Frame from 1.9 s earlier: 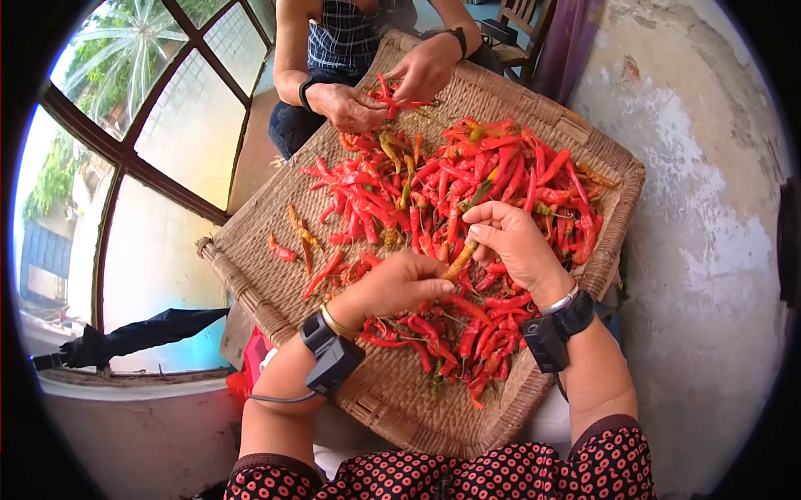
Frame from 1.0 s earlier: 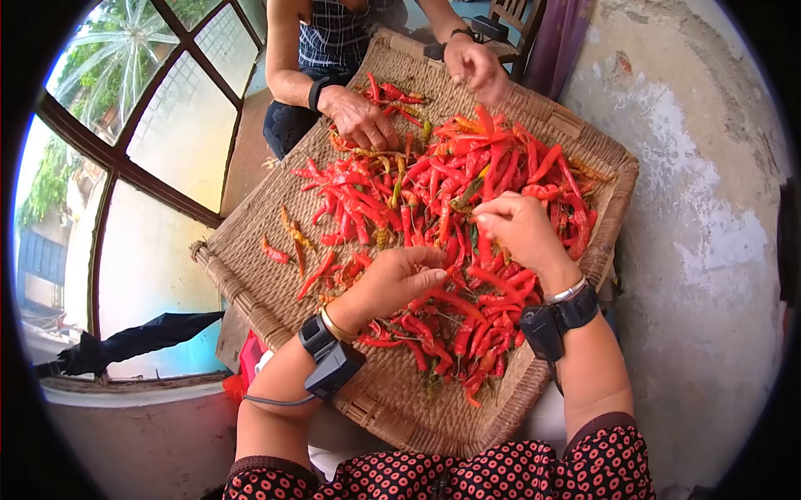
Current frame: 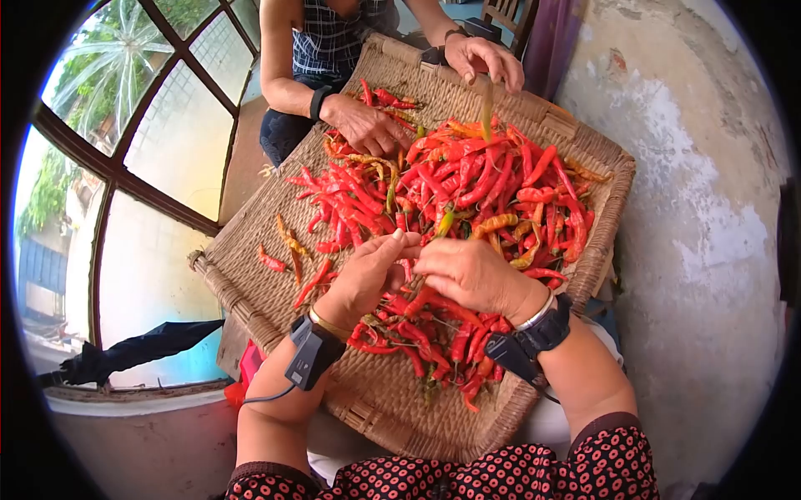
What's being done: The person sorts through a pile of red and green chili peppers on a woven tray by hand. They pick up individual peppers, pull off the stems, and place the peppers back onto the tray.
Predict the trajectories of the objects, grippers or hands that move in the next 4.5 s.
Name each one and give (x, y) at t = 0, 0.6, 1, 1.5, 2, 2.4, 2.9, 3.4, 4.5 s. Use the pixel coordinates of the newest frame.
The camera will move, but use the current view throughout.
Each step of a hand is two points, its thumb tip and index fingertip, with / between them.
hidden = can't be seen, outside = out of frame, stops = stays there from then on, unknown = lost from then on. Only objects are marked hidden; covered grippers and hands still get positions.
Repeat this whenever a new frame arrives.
green chili pepper: (443, 225) (349, 162) hidden hidden hidden hidden hidden hidden hidden
wrinkled orange chili pepper: (494, 224) (477, 236) (438, 262) (356, 175) (363, 175) hidden hidden hidden hidden
wrinkled red chili pepper: hidden hidden hidden (453, 263) (454, 267) (449, 257) (411, 249) hidden hidden
smooth orange-red chili pepper: (419, 299) (419, 299) (419, 299) (419, 299) (419, 299) (419, 299) (421, 317) (418, 276) (368, 197)
left hand: (397, 234)/(415, 237) (337, 188)/(339, 174) (436, 280)/(438, 266) (341, 200)/(361, 198) (426, 321)/(428, 299) (443, 284)/(449, 289) (397, 237)/(408, 234) (400, 285)/(400, 279) (331, 203)/(330, 194)
right hand: (431, 279)/(425, 269) (499, 228)/(503, 221) (453, 267)/(455, 252) (478, 289)/(488, 277) (464, 260)/(470, 251) (445, 254)/(442, 251) (445, 334)/(446, 322) (448, 290)/(443, 277) (437, 285)/(433, 281)

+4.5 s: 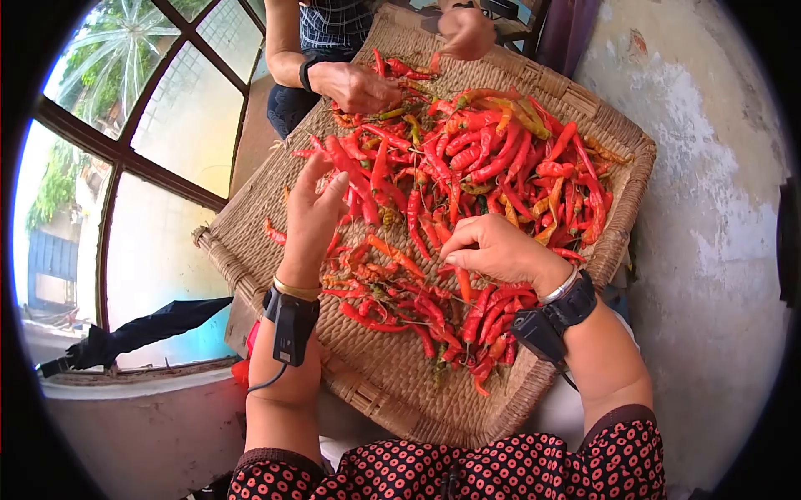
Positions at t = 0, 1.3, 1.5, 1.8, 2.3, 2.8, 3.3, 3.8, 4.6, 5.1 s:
thin red chili pepper: hidden (455, 245) (434, 223) (371, 144) (371, 144) (371, 144) hidden hidden hidden hidden
plump red chili pepper: hidden hidden hidden hidden (459, 255) (440, 221) (369, 152) (375, 131) stops
yellow-green chili pepper: hidden hidden hidden hidden hidden hidden hidden (507, 221) (470, 252) (407, 199)
left hand: (340, 172)/(339, 164) (442, 270)/(447, 242) (426, 238)/(428, 222) (348, 178)/(335, 153) (414, 231)/(418, 220) (435, 258)/(444, 245) (381, 197)/(387, 196) (452, 307)/(456, 287) (356, 178)/(353, 162) (398, 210)/(407, 219)
right hand: (451, 261)/(447, 256) (470, 244)/(459, 224) (479, 245)/(461, 230) (482, 241)/(471, 236) (474, 241)/(473, 235) (444, 234)/(437, 241) (458, 213)/(458, 222) (521, 208)/(518, 202) (488, 242)/(492, 238) (480, 208)/(486, 196)

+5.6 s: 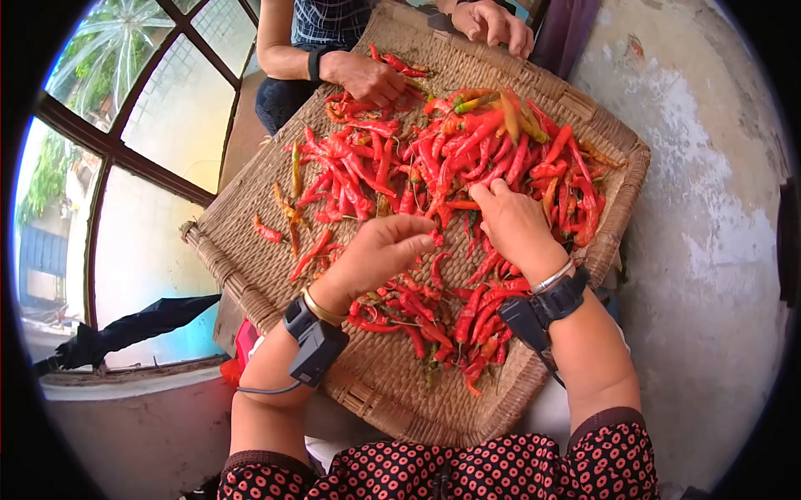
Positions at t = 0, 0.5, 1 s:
curved orange-red chili pepper: (461, 205) (435, 227) (337, 138)
left hand: (426, 235)/(431, 225) (446, 268)/(449, 257) (349, 172)/(360, 161)
right hand: (490, 209)/(487, 200) (443, 248)/(447, 247) (440, 230)/(437, 209)

